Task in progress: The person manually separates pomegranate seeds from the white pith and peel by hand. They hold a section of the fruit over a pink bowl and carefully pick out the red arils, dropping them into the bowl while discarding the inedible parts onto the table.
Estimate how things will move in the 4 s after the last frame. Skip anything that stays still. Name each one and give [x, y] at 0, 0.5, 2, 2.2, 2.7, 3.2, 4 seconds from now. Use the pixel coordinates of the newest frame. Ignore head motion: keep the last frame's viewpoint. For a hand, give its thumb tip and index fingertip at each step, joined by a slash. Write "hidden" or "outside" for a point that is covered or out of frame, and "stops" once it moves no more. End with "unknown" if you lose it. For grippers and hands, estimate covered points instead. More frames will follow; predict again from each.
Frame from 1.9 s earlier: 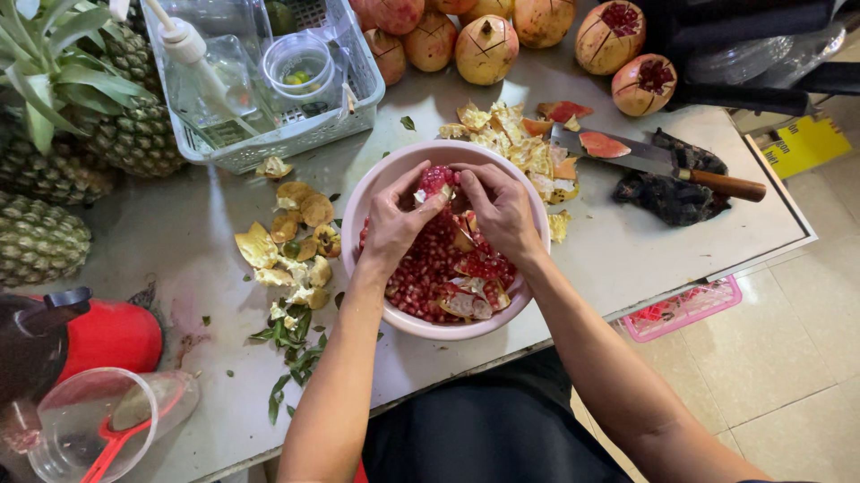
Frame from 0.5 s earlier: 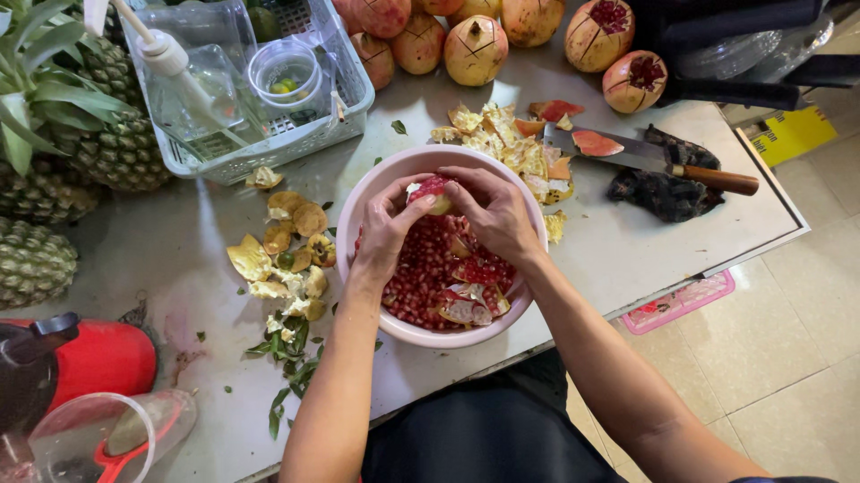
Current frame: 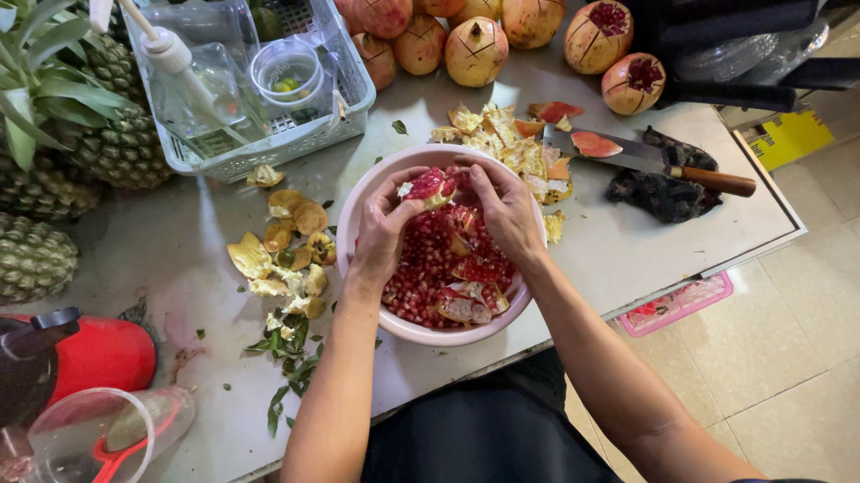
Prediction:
left hand: [423, 202]/[427, 170] [444, 220]/[438, 176] [426, 195]/[417, 170] [428, 197]/[417, 167] [424, 194]/[413, 165] [435, 204]/[426, 173] [433, 205]/[426, 173]
right hand: [474, 171]/[458, 162] [459, 178]/[455, 165] [438, 199]/[439, 172] [437, 195]/[439, 169] [459, 180]/[442, 166] [443, 192]/[444, 171] [439, 194]/[438, 174]

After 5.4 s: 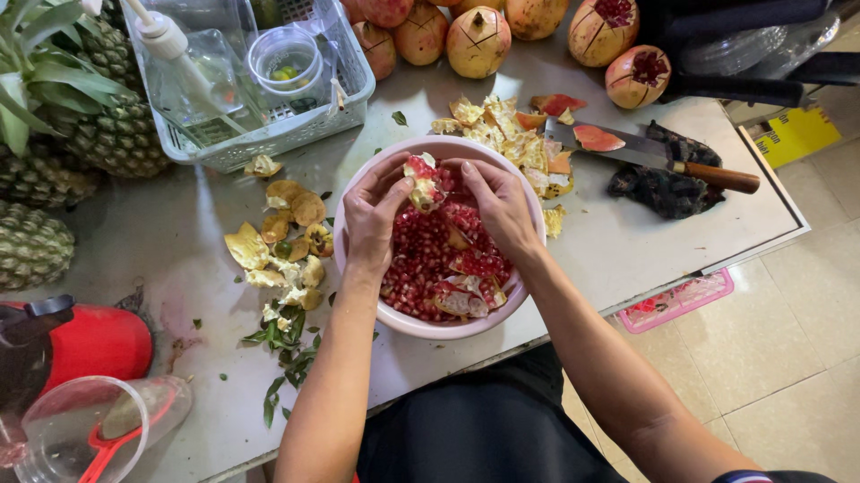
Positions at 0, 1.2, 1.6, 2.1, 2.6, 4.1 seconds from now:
left hand: [409, 180]/[407, 154] [443, 199]/[434, 169] [426, 193]/[428, 168] [397, 186]/[414, 167] [426, 192]/[432, 170] [401, 174]/[414, 158]
right hand: [465, 169]/[444, 165] [447, 176]/[445, 160] [456, 169]/[444, 155] [458, 174]/[440, 164] [449, 174]/[443, 167] [450, 178]/[442, 156]

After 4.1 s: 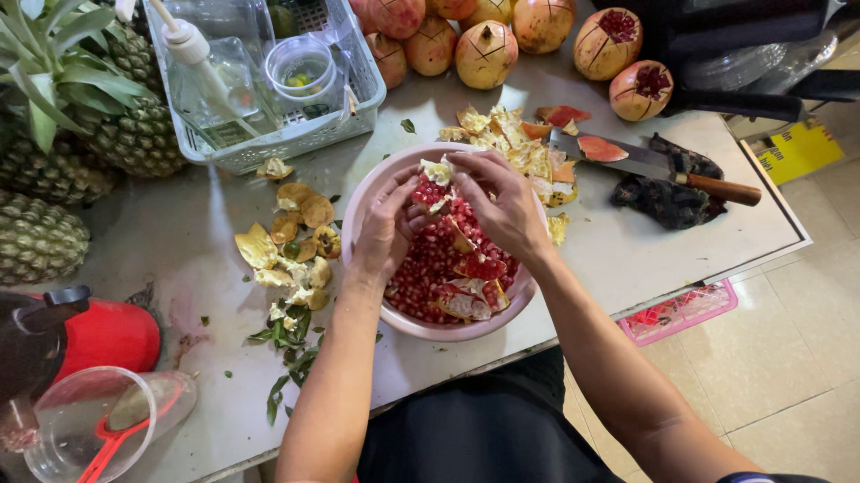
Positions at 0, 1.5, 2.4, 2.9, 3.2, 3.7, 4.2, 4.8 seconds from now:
pomegranate section with white pith: [433, 185] [419, 198] [425, 189] [423, 186] [427, 188] [425, 186] stops
left hand: [413, 178]/[426, 163] [429, 198]/[427, 183] [423, 192]/[425, 173] [422, 188]/[426, 179] [420, 188]/[426, 179] [414, 186]/[422, 178] [431, 198]/[431, 175] [423, 190]/[429, 171]
right hand: [461, 183]/[454, 161] [470, 182]/[452, 171] [478, 170]/[471, 159] [452, 182]/[440, 176] [447, 184]/[442, 188] [454, 185]/[444, 184] [452, 188]/[445, 191] [460, 182]/[451, 170]

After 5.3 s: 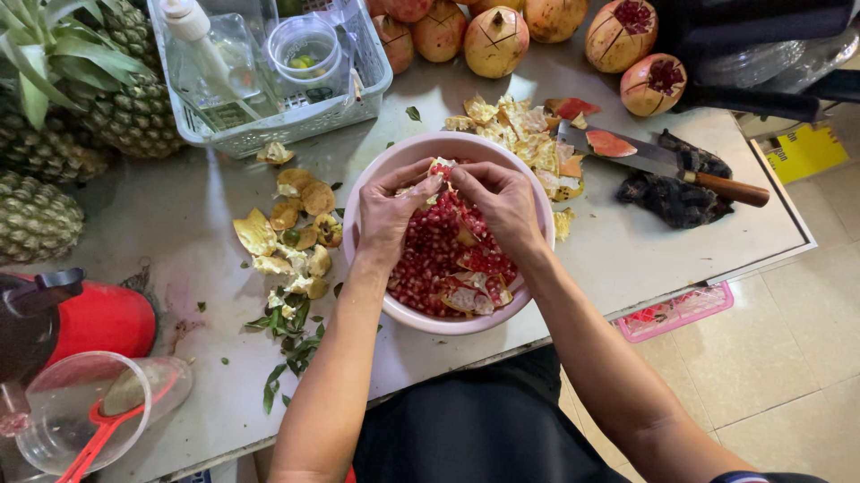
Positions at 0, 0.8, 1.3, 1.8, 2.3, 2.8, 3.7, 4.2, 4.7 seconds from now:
pomegranate section with white pith: [437, 177] [436, 180] [441, 173] [440, 184] [438, 185] [435, 196] [439, 196] [436, 188] [428, 191]
left hand: [435, 182]/[432, 160] [437, 184]/[434, 163] [437, 187]/[435, 159] [443, 187]/[442, 170] [440, 190]/[441, 170] [435, 187]/[439, 169] [441, 198]/[449, 173] [432, 184]/[434, 167] [424, 178]/[431, 165]
right hand: [459, 175]/[450, 174] [452, 177]/[449, 170] [458, 188]/[450, 167] [451, 188]/[450, 163] [456, 180]/[446, 165] [451, 181]/[448, 169] [467, 167]/[452, 177] [459, 194]/[449, 164] [445, 196]/[449, 177]

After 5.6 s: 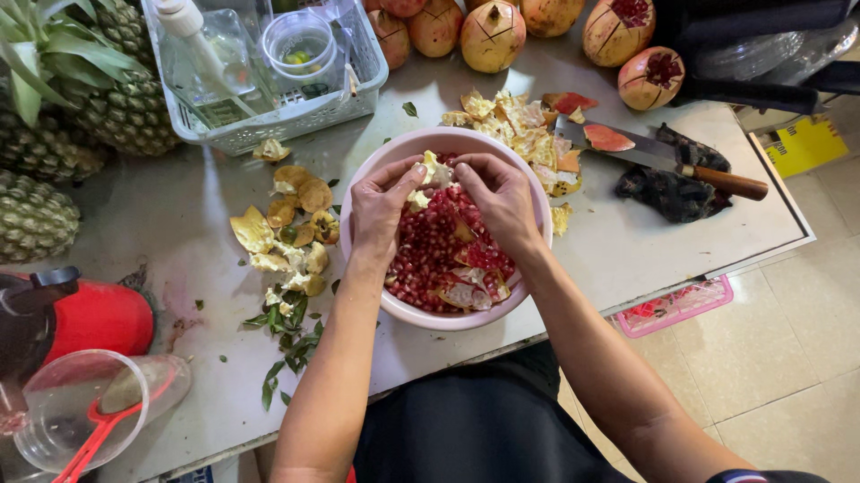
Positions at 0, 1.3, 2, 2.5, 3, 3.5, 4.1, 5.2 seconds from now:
pomegranate section with white pith: [429, 178] [515, 142] [439, 196] [434, 195] [442, 201] [446, 208] [457, 203] [453, 175]
left hand: [421, 171]/[424, 157] [531, 114]/[532, 122] [441, 162]/[454, 159] [435, 161]/[447, 156] [446, 165]/[458, 159] [464, 178]/[469, 163] [479, 174]/[483, 161] [452, 158]/[465, 160]
right hand: [461, 170]/[454, 165] [585, 148]/[602, 124] [476, 216]/[473, 197] [476, 223]/[472, 211] [479, 182]/[477, 169] [477, 168]/[471, 160] [494, 163]/[488, 168] [471, 168]/[472, 137]

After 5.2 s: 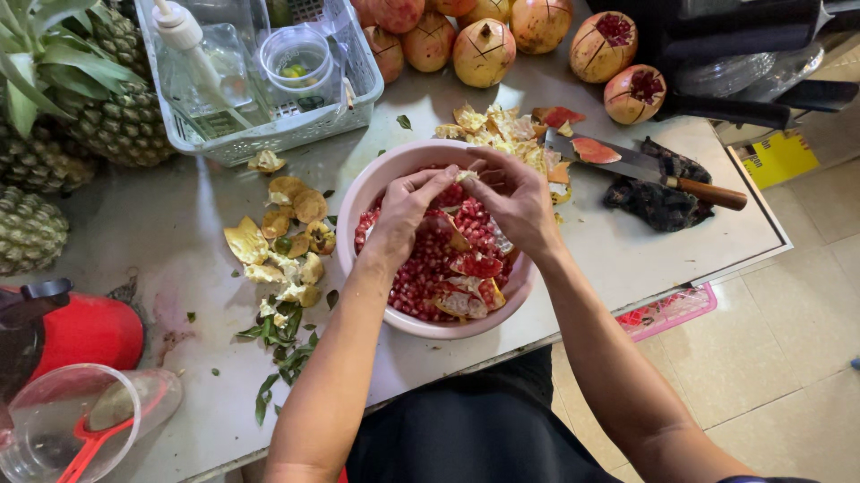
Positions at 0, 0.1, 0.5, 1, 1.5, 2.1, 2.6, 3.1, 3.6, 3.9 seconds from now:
pomegranate section with white pith: [449, 188] [444, 184] [442, 165] [446, 175] [443, 186] [444, 187] [445, 180] [442, 180] [442, 187] [444, 187]
left hand: [448, 171]/[460, 173] [451, 173]/[460, 167] [443, 170]/[435, 154] [450, 179]/[443, 159] [447, 193]/[444, 173] [433, 178]/[439, 175] [433, 165]/[440, 166] stops
right hand: [466, 181]/[467, 152] [472, 172]/[484, 151] [466, 179]/[466, 159] [461, 175]/[465, 156] [458, 184]/[458, 165] [458, 193]/[456, 176] [464, 182]/[459, 178] [464, 187]/[456, 175] [452, 191]/[450, 177] [457, 182]/[454, 182]

